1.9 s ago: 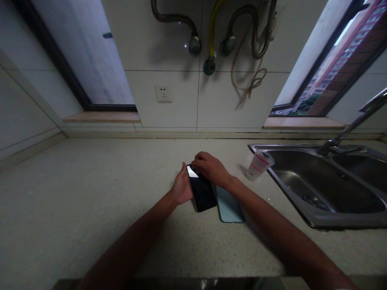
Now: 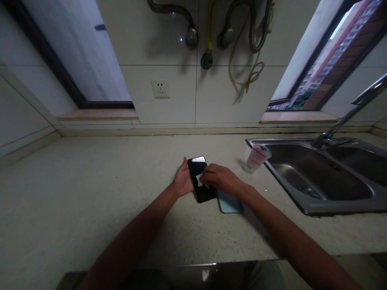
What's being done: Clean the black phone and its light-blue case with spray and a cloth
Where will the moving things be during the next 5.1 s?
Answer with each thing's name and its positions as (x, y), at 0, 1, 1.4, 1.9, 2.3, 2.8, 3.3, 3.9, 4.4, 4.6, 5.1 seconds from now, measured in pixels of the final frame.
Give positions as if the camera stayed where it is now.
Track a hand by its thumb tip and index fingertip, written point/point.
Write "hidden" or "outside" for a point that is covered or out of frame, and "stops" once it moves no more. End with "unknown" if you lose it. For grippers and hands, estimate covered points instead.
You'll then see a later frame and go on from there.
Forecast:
small white cloth: (201, 180) (196, 200) (200, 187) (202, 179) (193, 187) (193, 178) (206, 170) (198, 179) (199, 197) (196, 192) (232, 158)
left hand: (187, 158)/(206, 162) (189, 159)/(207, 163) (189, 159)/(208, 164) (188, 159)/(207, 163) (188, 158)/(206, 163) (191, 159)/(206, 164) (190, 159)/(208, 163) (190, 159)/(207, 163) (189, 159)/(207, 164) (190, 159)/(208, 165) (204, 174)/(205, 171)
right hand: (205, 182)/(203, 185) (200, 201)/(199, 200) (205, 190)/(203, 192) (205, 185)/(202, 186) (198, 190)/(194, 192) (196, 182)/(193, 180) (209, 173)/(207, 174) (200, 185)/(199, 184) (202, 197)/(202, 200) (199, 193)/(198, 194) (233, 158)/(230, 158)

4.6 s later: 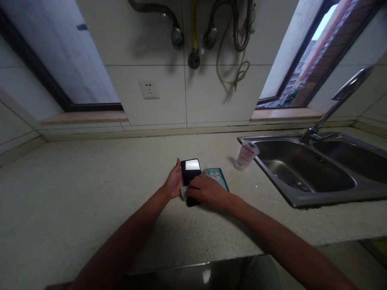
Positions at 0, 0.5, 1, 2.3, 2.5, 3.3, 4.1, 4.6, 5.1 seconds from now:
black phone: (192, 180) (193, 184) (193, 184) (192, 182) (193, 183) (197, 179) (200, 177) (203, 174) (207, 169)
light-blue phone case: (217, 181) (217, 181) (217, 181) (202, 185) (197, 185) (186, 183) (191, 182) (194, 179) (203, 173)
small white cloth: (184, 193) (221, 156) (226, 166) stops
left hand: (181, 159)/(199, 165) (195, 174)/(197, 170) (197, 175)/(194, 170) (197, 170)/(194, 164) (199, 171)/(194, 162) (190, 163)/(194, 162) (198, 170)/(199, 171) (199, 169)/(200, 167) (205, 184)/(201, 181)
right hand: (190, 193)/(189, 194) (223, 156)/(221, 157) (225, 162)/(227, 162) (206, 165)/(209, 166) (203, 166)/(207, 166) (199, 170)/(202, 164) (198, 172)/(206, 163) (200, 169)/(207, 161) (205, 164)/(212, 157)

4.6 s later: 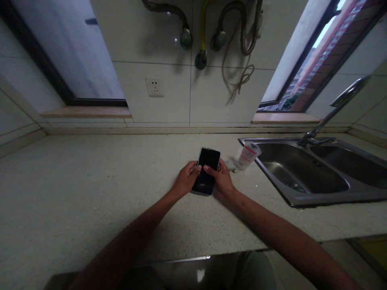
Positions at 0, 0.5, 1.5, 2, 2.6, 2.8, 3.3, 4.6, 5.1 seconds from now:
black phone: (206, 172) (210, 167) (201, 182) (198, 180) (192, 177) (192, 177) (193, 177) (187, 178) (190, 176)
light-blue phone case: (206, 172) (211, 168) (201, 183) (199, 181) (193, 179) (193, 179) (194, 179) (188, 180) (191, 179)
left hand: (203, 167)/(203, 165) (209, 181)/(203, 178) (197, 160)/(192, 159) (207, 185)/(194, 165) (195, 182)/(188, 162) (196, 181)/(186, 160) (200, 182)/(186, 159) (169, 163)/(169, 170) (200, 179)/(185, 173)
right hand: (204, 166)/(210, 159) (209, 161)/(215, 156) (198, 176)/(200, 167) (203, 165)/(199, 166) (206, 162)/(202, 164) (205, 163)/(202, 165) (202, 170)/(202, 171) (210, 168)/(217, 176) (204, 173)/(209, 182)

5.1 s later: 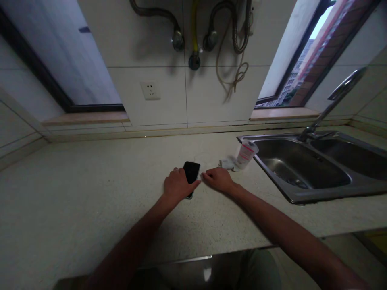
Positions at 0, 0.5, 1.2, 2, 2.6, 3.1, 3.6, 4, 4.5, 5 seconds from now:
black phone: (189, 177) (189, 172) (188, 172) (189, 172) (189, 170) (192, 170) (188, 168) (189, 161) (188, 165) (185, 168)
light-blue phone case: (190, 180) (191, 173) (190, 173) (190, 173) (190, 171) (193, 170) (189, 168) (192, 161) (191, 162) (186, 165)
left hand: (199, 179)/(184, 174) (195, 177)/(183, 167) (197, 172)/(182, 163) (197, 168)/(184, 164) (185, 164)/(182, 163) (188, 161)/(185, 163) (184, 160)/(181, 165) (204, 175)/(184, 157) (201, 180)/(188, 157) (197, 179)/(194, 168)
right hand: (203, 174)/(209, 182) (200, 177)/(207, 186) (200, 175)/(210, 184) (200, 172)/(207, 181) (199, 186)/(196, 178) (201, 188)/(197, 177) (199, 186)/(196, 176) (201, 182)/(197, 172) (200, 184)/(192, 170) (196, 187)/(190, 167)

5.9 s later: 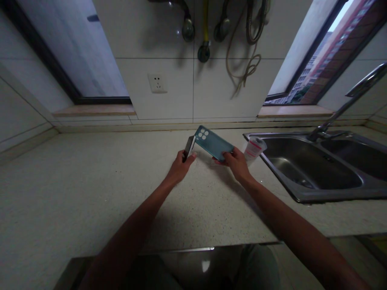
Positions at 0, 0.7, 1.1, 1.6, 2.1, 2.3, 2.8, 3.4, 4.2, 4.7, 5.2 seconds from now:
black phone: (189, 149) (182, 159) (181, 160) (180, 165) (180, 164) (180, 165) (175, 168) stops
light-blue phone case: (214, 144) (213, 156) (208, 165) (208, 171) (206, 179) stops
translucent cleaner bottle with pink label: (253, 151) (253, 151) (253, 151) (253, 151) (253, 151) (253, 151) (251, 150) (242, 140) (213, 159) (213, 161) (219, 157)
left hand: (194, 157)/(189, 156) (181, 160)/(175, 159) (179, 161)/(172, 160) (180, 162)/(170, 162) (179, 163)/(171, 163) (181, 161)/(170, 161) (209, 182)/(208, 173) (207, 165)/(201, 156) (201, 160)/(199, 159) (200, 162)/(200, 159) (195, 161)/(201, 158)
right hand: (222, 152)/(222, 146) (219, 159)/(220, 153) (217, 167)/(216, 162) (217, 178)/(212, 164) (214, 183)/(208, 164) (222, 158)/(218, 150) (249, 146)/(254, 138) (243, 137)/(248, 136) (220, 155)/(215, 152) (219, 155)/(214, 155) (230, 149)/(228, 151)

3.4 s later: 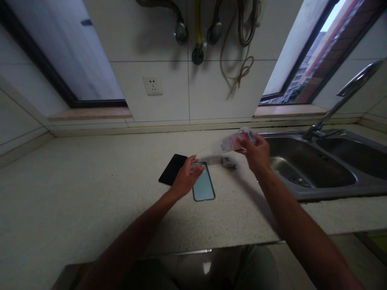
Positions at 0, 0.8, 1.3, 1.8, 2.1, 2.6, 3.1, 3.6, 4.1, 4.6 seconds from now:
small white cloth: (229, 163) (229, 163) (229, 163) (229, 163) (229, 163) (229, 163) (238, 162) (201, 165) (193, 164) (197, 165)
translucent cleaner bottle with pink label: (238, 141) (209, 161) (209, 163) (215, 159) (227, 150) (243, 144) (245, 142) (238, 143) (219, 157) (219, 162)
left hand: (203, 167)/(198, 157) (196, 162)/(195, 161) (195, 164)/(196, 160) (190, 163)/(197, 160) (188, 161)/(194, 155) (220, 165)/(220, 163) (232, 160)/(232, 163) (191, 157)/(195, 156) (193, 160)/(197, 154) (194, 160)/(200, 157)
right hand: (238, 138)/(243, 137) (215, 157)/(210, 154) (214, 157)/(210, 156) (225, 150)/(224, 152) (239, 143)/(236, 145) (255, 142)/(251, 140) (255, 141)/(251, 140) (246, 137)/(245, 139) (215, 159)/(218, 150) (211, 167)/(212, 156)

